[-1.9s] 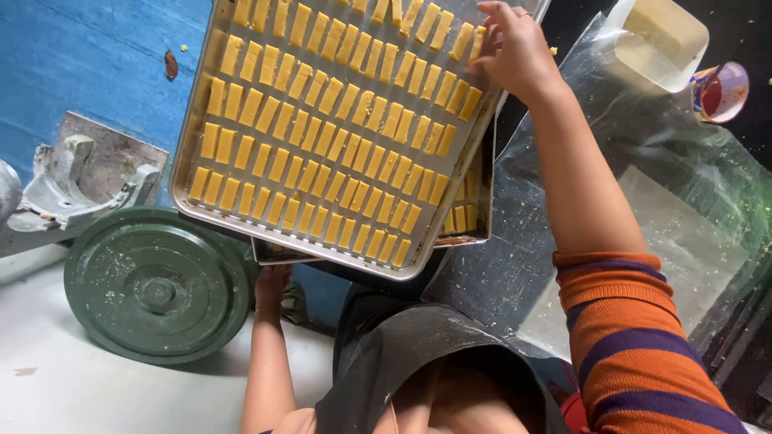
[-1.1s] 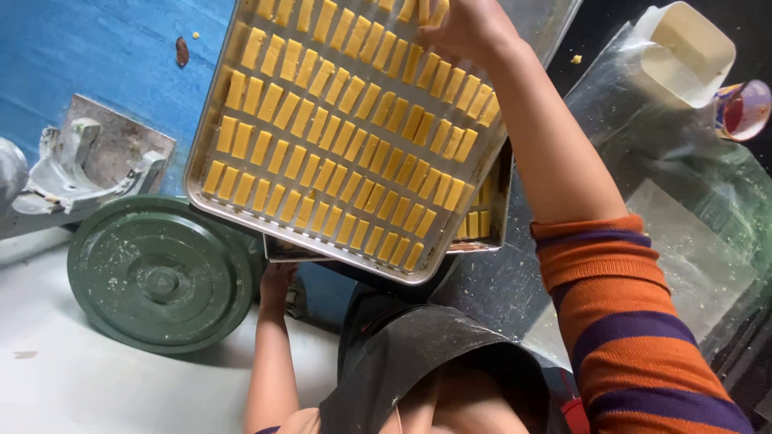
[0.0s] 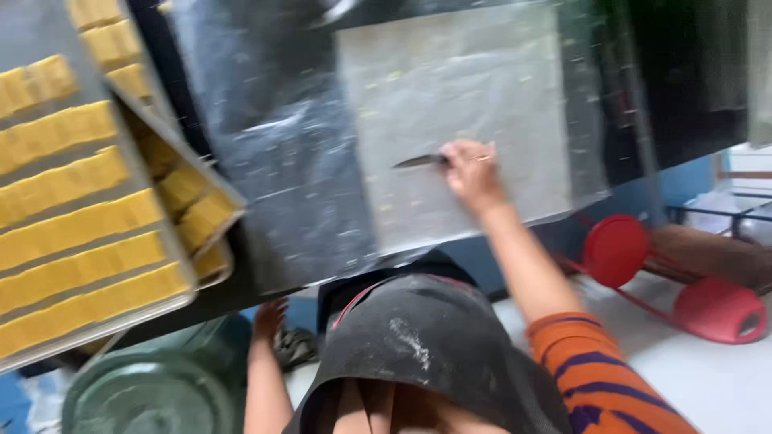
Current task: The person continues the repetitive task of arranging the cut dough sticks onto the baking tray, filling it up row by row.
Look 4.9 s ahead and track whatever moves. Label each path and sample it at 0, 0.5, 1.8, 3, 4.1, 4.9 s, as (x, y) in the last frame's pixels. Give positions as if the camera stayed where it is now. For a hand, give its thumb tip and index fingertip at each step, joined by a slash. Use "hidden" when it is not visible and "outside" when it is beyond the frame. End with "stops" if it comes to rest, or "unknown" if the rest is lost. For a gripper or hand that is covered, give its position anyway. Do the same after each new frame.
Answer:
small black-handled knife: (432, 160) (634, 94) hidden hidden (619, 94) (619, 94)
clear plastic sheet: (386, 133) (386, 133) (468, 169) (425, 98) (409, 100) (444, 127)
left hand: (279, 295)/(275, 284) (296, 309)/(310, 289) (329, 336)/(321, 347) (259, 101)/(261, 106) (384, 29)/(378, 30) (480, 159)/(464, 135)
right hand: (451, 173)/(443, 150) (636, 110)/(653, 100) (713, 164)/(729, 183) (592, 4)/(587, 9) (528, 114)/(523, 119) (521, 164)/(527, 163)

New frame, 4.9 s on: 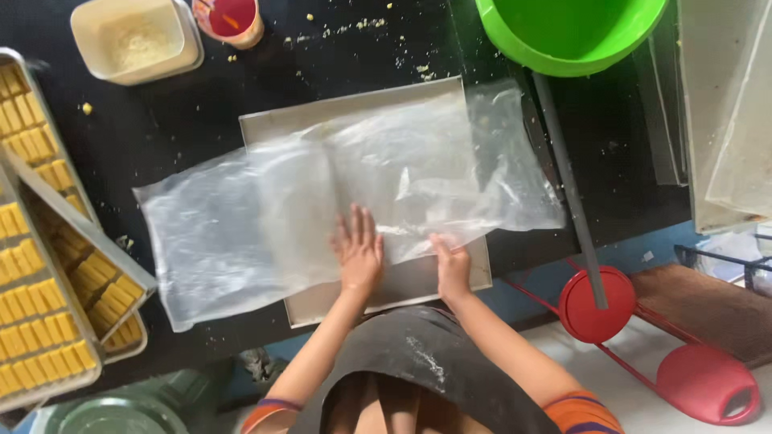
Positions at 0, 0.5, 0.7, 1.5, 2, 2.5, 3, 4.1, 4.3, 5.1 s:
clear plastic sheet: (350, 199) (326, 202) (329, 220) (375, 240) (396, 245) (455, 249) stops
second clear plastic sheet: (742, 133) (742, 133) (742, 133) (742, 133) (742, 133) (742, 133) outside (336, 229) (331, 232) (245, 132)
left hand: (382, 234)/(367, 208) (395, 282)/(392, 276) (378, 300)/(365, 279) (302, 261)/(275, 263) (417, 262)/(392, 228) (403, 259)/(381, 224) (403, 265)/(378, 242) (280, 312)/(252, 305) (255, 297)/(260, 294) unknown
right hand: (432, 235)/(440, 234) (340, 266)/(336, 260) (336, 274)/(345, 255) (450, 230)/(449, 225) (431, 217)/(451, 186) (635, 189)/(676, 192) outside (391, 373)/(390, 361) (389, 335)/(392, 325) (496, 146)/(526, 165)

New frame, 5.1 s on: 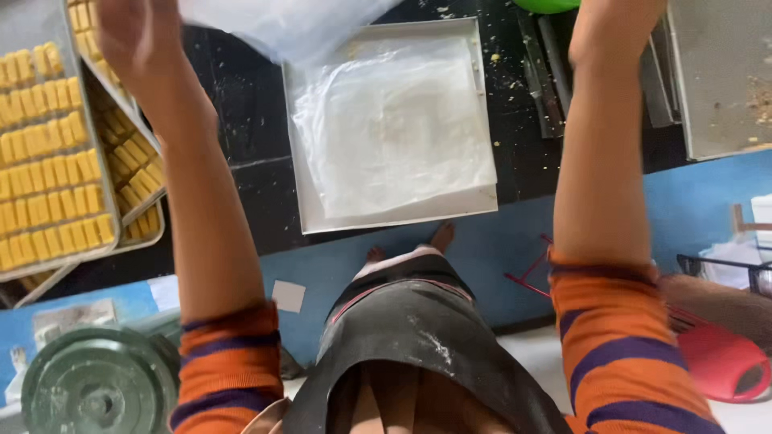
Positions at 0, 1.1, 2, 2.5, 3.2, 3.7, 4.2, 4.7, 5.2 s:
second clear plastic sheet: (289, 22) (386, 124) outside outside outside outside outside outside outside
square metal tray: (391, 127) (380, 128) outside outside outside outside outside outside outside
right hand: (500, 7)/(525, 16) (466, 176)/(494, 166) (623, 34)/(631, 27) (551, 21)/(576, 26) outside outside outside outside outside

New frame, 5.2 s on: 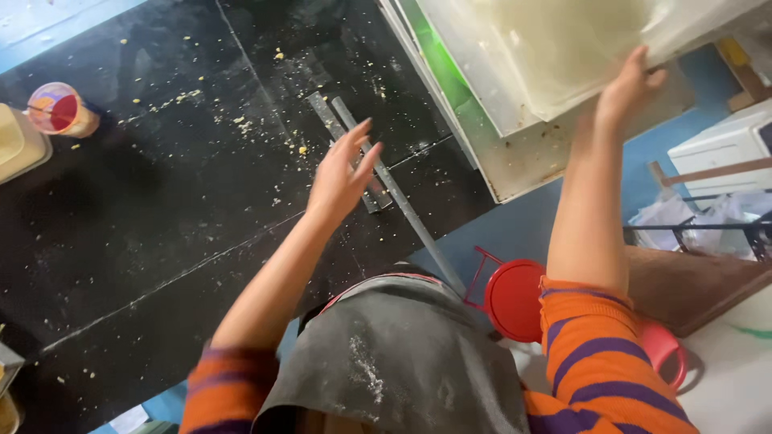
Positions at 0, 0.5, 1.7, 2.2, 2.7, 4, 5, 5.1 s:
small black-handled knife: (367, 200) (367, 200) (367, 200) (367, 200) (367, 200) (354, 153) (536, 7) (525, 14)
second clear plastic sheet: (579, 46) (770, 102) (530, 113) stops
square metal tray: (573, 51) (735, 115) (540, 60) stops
green plastic bowl: hidden (509, 23) (561, 18) (553, 16) stops
flat metal ruler: (338, 130) (338, 130) (338, 130) (338, 130) (338, 130) (353, 119) (549, 2) (548, 13)
long gray rolling rod: (398, 195) (398, 195) (398, 195) (398, 195) (398, 195) (450, 117) (401, 106) (393, 111)
left hand: (379, 148)/(364, 121) (452, 51)/(418, 20) (496, 52)/(435, 47) (227, 253)/(242, 241) (237, 258)/(241, 251) (355, 166)/(352, 168) (524, 38)/outside (514, 49)/(516, 13)
right hand: (647, 49)/(640, 59) outside (645, 90)/(667, 75) unknown

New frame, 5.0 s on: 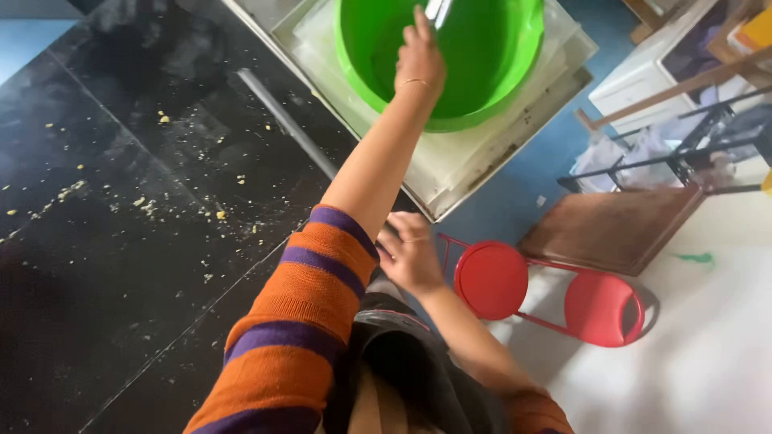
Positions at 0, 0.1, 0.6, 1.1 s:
small black-handled knife: (429, 18) (421, 23) (406, 65) (406, 65)
flat metal ruler: (440, 12) (443, 20) (457, 41) (457, 41)
long gray rolling rod: (316, 157) (311, 158) (307, 183) outside
left hand: (426, 49)/(417, 9) (421, 59)/(412, 23) (305, 55)/(270, 20) (117, 359)/(98, 350)
right hand: (374, 246)/(376, 223) (363, 249)/(360, 222) (382, 238)/(378, 217) (551, 40)/outside

